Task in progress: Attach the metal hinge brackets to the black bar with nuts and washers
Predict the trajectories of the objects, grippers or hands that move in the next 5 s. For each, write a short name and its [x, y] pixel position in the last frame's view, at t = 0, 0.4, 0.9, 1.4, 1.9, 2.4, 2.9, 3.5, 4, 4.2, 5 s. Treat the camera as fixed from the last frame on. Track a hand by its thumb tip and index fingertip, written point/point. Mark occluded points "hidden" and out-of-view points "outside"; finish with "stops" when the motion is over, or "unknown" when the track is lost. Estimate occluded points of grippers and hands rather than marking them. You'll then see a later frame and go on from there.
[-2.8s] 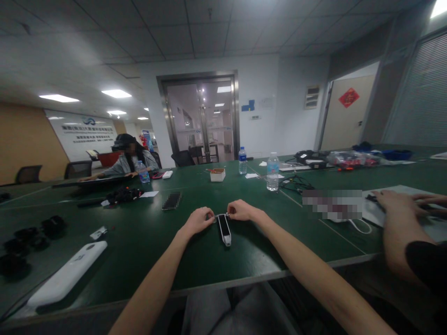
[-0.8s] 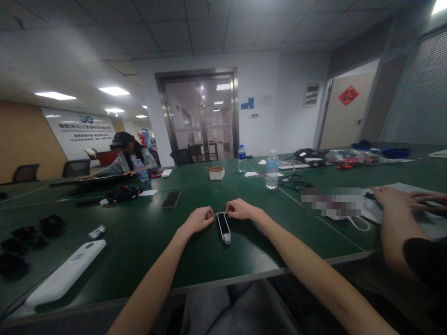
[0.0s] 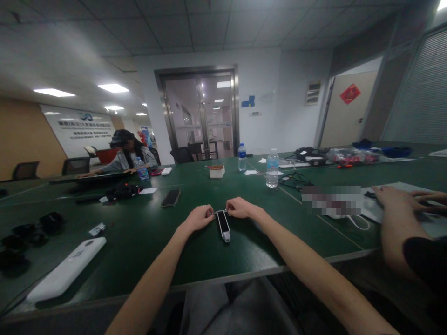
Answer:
black bar with metal brackets: [223, 225] [223, 225] [225, 228] [249, 199] [258, 194] stops
right hand: [229, 213]/[228, 212] [228, 211]/[226, 208] [217, 219]/[215, 207] [253, 199]/[248, 195] [262, 195]/[261, 191] stops

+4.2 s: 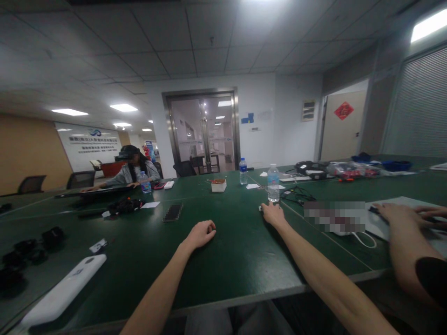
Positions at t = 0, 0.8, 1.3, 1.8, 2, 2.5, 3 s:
black bar with metal brackets: [262, 209] [261, 209] [262, 209] [262, 210] [270, 216] stops
right hand: [266, 211]/[263, 208] [266, 211]/[263, 207] [266, 211]/[263, 206] [266, 210]/[265, 205] [266, 207]/[274, 203] [266, 208]/[277, 204] [266, 207]/[280, 203]

